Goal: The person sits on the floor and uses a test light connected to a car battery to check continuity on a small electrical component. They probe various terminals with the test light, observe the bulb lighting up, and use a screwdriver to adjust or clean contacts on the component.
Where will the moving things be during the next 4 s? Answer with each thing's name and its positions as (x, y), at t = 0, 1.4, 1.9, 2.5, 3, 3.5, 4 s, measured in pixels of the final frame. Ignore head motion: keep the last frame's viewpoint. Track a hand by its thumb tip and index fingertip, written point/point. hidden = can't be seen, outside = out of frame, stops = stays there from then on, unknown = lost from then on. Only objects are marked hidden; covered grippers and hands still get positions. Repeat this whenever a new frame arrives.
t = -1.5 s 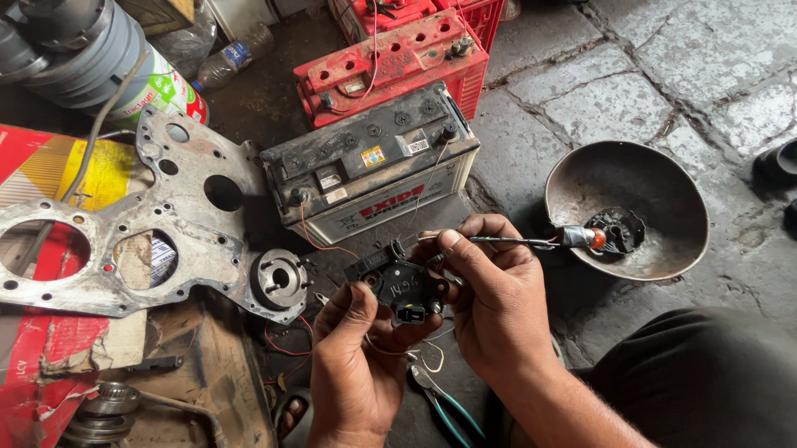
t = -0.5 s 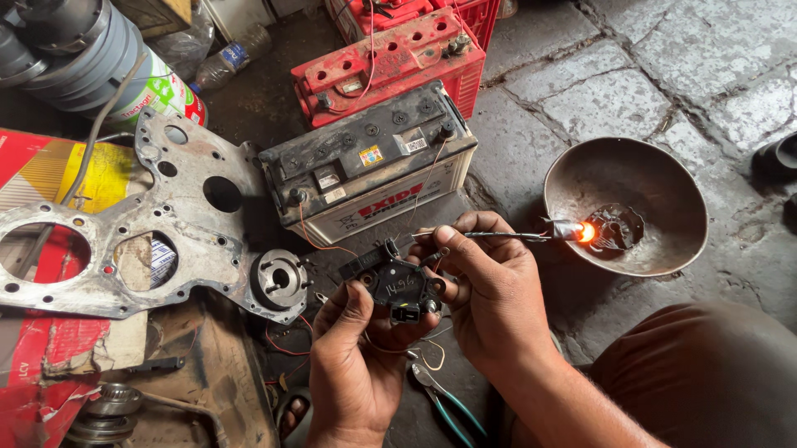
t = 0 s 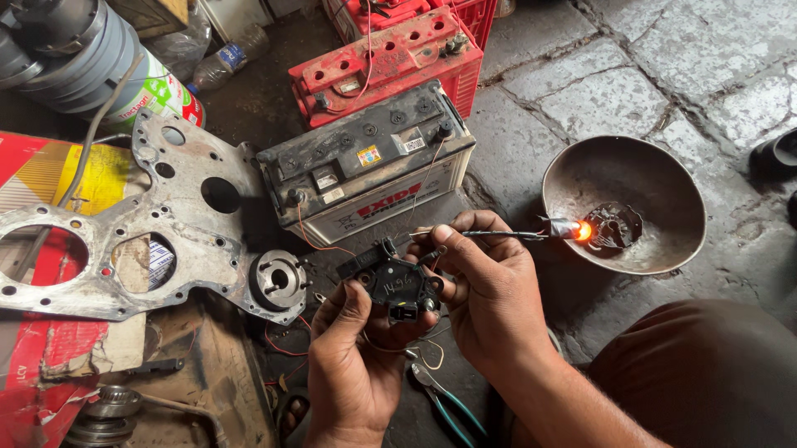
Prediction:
test light with amber bulb and wire leads: (536, 234) (539, 234) (626, 215) (655, 230) (627, 228) (606, 206) (604, 203)
black voltage regulator marked 1496: (395, 281) (399, 282) (377, 288) (401, 310) stops
left hand: (350, 279)/(389, 266) (358, 276)/(390, 256) (343, 290)/(354, 288) (381, 310)/(388, 309) (371, 312)/(380, 312) (352, 315)/(361, 316) (320, 352)/(312, 348)
right hand: (448, 232)/(454, 225) (453, 226)/(456, 223) (514, 211)/(527, 207) (556, 230)/(562, 222) (535, 232)/(541, 225) (505, 207)/(513, 205) (521, 200)/(530, 188)

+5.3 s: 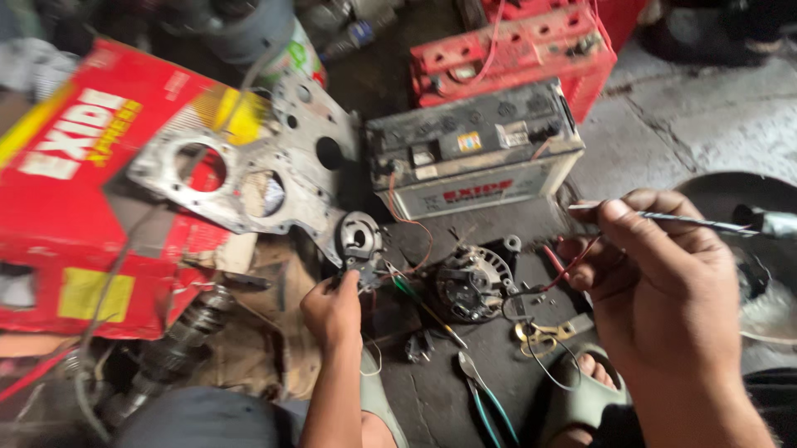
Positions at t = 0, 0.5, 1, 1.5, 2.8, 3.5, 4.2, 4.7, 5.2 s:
test light with amber bulb and wire leads: (735, 228) (558, 226) (545, 227) (537, 233) (543, 221) (496, 228) (508, 228) (511, 225) (522, 226)
black voltage regulator with yellow dot: (361, 271) (424, 263) (444, 289) (447, 286) (450, 267) (433, 332) (426, 282) (422, 274) (427, 274)
left hand: (353, 272)/(346, 277) (406, 275)/(384, 258) (422, 287)/(416, 273) (395, 277)/(409, 285) (400, 307)/(407, 292) (377, 269)/(403, 271) (382, 280)/(385, 259) (381, 284)/(379, 255) (350, 281)/(372, 258)
right hand: (620, 210)/(625, 205) (501, 271)/(495, 270) (500, 299)/(494, 286) (497, 283)/(495, 308) (498, 279)/(485, 291) (462, 302)/(481, 331) (489, 302)/(484, 300) (461, 315)/(452, 281) (450, 309)/(440, 282)

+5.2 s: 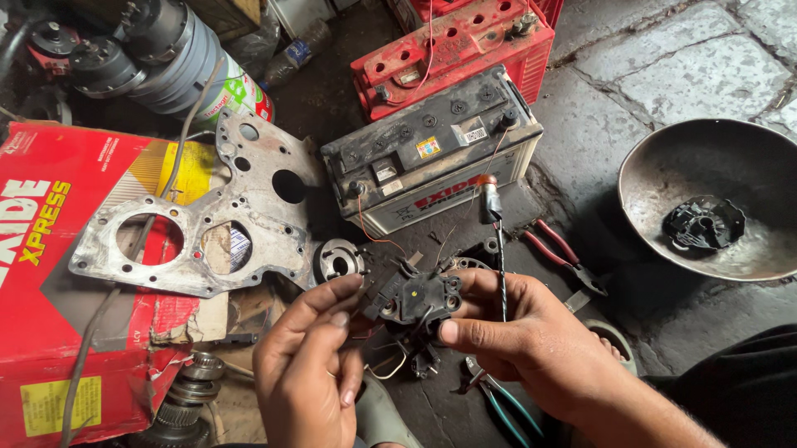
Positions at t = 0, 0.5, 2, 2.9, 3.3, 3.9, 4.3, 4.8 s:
test light with amber bulb and wire leads: (498, 228) (503, 223) (602, 213) (592, 273) (587, 275) (579, 273) (581, 269) (569, 265)
black voltage regulator with yellow dot: (413, 296) (418, 291) (404, 308) (414, 323) (424, 324) (422, 325) (424, 326) (442, 318)
left hand: (337, 322)/(355, 291) (374, 314)/(381, 296) (369, 305)/(381, 283) (373, 318)/(387, 297) (381, 317)/(397, 298) (380, 320)/(393, 305) (380, 321)/(396, 303) (403, 320)/(414, 302)
right hand: (444, 331)/(429, 302) (449, 324)/(439, 299) (522, 276)/(505, 252) (480, 284)/(458, 276) (476, 283)/(458, 275) (486, 277)/(465, 271) (478, 278)/(460, 272) (486, 273)/(473, 268)

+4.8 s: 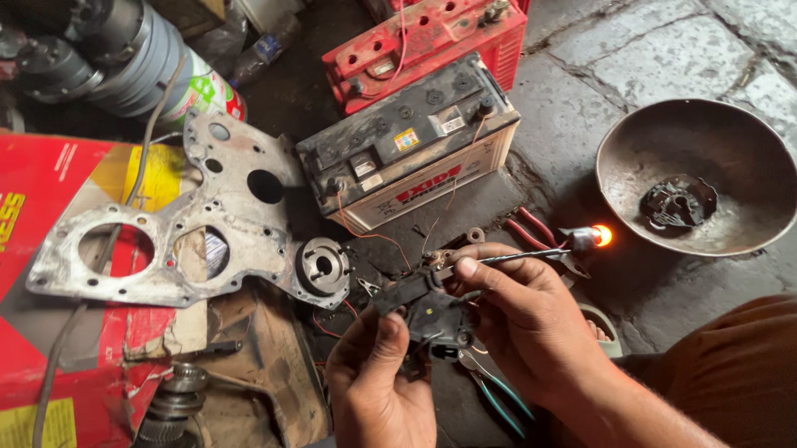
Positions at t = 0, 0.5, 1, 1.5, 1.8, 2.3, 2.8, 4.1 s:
test light with amber bulb and wire leads: (552, 251) (640, 264) (638, 370) (556, 425) (555, 427) (559, 426) hidden (626, 356)
black voltage regulator with yellow dot: (428, 312) (403, 291) (400, 288) (402, 295) (402, 295) (401, 292) (391, 285) (420, 290)
left hand: (389, 316)/(400, 297) (366, 300)/(369, 285) (370, 309)/(359, 279) (394, 314)/(385, 297) (394, 314)/(385, 295) (387, 312)/(381, 292) (353, 295)/(360, 286) (391, 294)/(407, 279)
right hand: (470, 264)/(457, 260) (509, 270)/(495, 263) (470, 339)/(464, 320) (442, 377)/(443, 347) (437, 377)/(438, 346) (438, 376)/(434, 344) (428, 399)/(420, 386) (465, 337)/(458, 326)

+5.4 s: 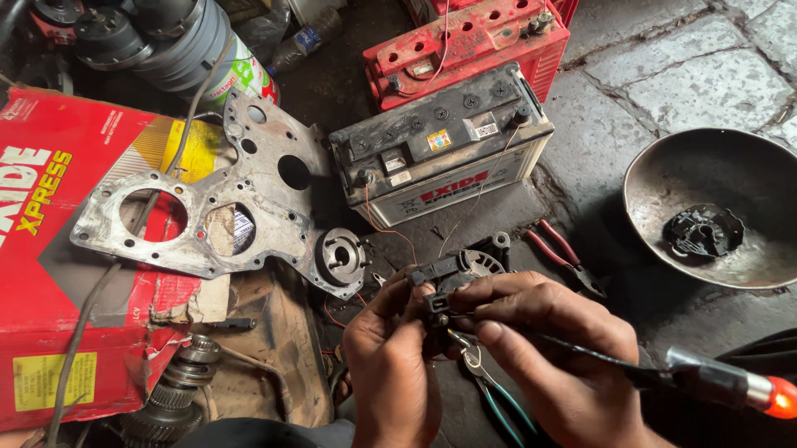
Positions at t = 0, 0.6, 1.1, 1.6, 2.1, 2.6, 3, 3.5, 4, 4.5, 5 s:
test light with amber bulb and wire leads: (648, 375) (679, 352) (652, 338) (627, 349) (633, 354) (626, 337) (619, 337) (627, 391) (613, 375) (614, 376) (612, 360)
black voltage regulator with yellow dot: (443, 289) (447, 293) (425, 290) (422, 287) (423, 286) (433, 294) (418, 296) stops
left hand: (420, 293)/(432, 274) (413, 286)/(427, 281) (379, 282)/(390, 286) (389, 288)/(389, 266) (391, 288)/(389, 267) (406, 299)/(409, 283) (384, 287)/(399, 263) (383, 282)/(384, 267) (393, 285)/(391, 269) stops
right hand: (488, 330)/(481, 319) (516, 315)/(504, 303) (499, 311)/(493, 298) (475, 322)/(469, 310) (481, 322)/(471, 311) (480, 325)/(470, 315) (474, 329)/(467, 322) (467, 334)/(470, 320) (459, 337)/(463, 325) (459, 340)/(465, 330) (461, 337)/(461, 337)

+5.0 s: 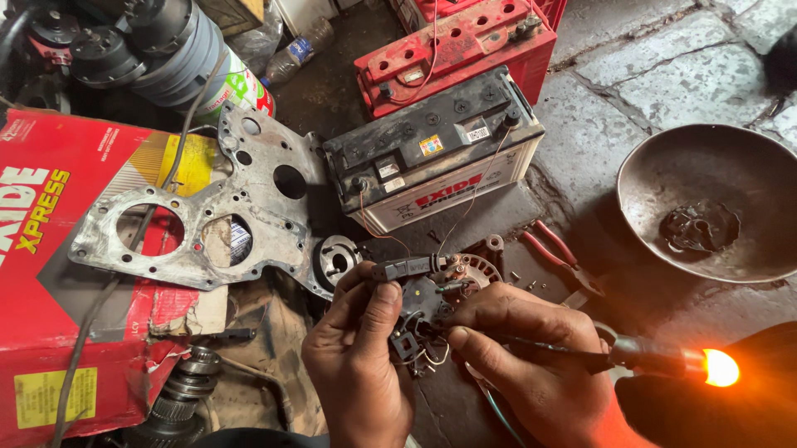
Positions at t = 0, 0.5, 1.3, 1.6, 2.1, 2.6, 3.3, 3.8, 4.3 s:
test light with amber bulb and wire leads: (606, 360) (606, 356) (609, 356) (609, 355) (617, 354) (628, 369) (649, 312) stops
left hand: (388, 290)/(389, 274) (388, 290)/(388, 275) (388, 290)/(391, 277) (388, 290)/(392, 276) (383, 291)/(386, 275) (370, 289)/(376, 273) (363, 290)/(369, 271) stops
right hand: (457, 342)/(457, 341) (457, 340)/(461, 344) (457, 340)/(458, 345) (459, 342)/(458, 347) (460, 343)/(462, 348) (459, 346)/(464, 350) (494, 294)/(479, 286) stops

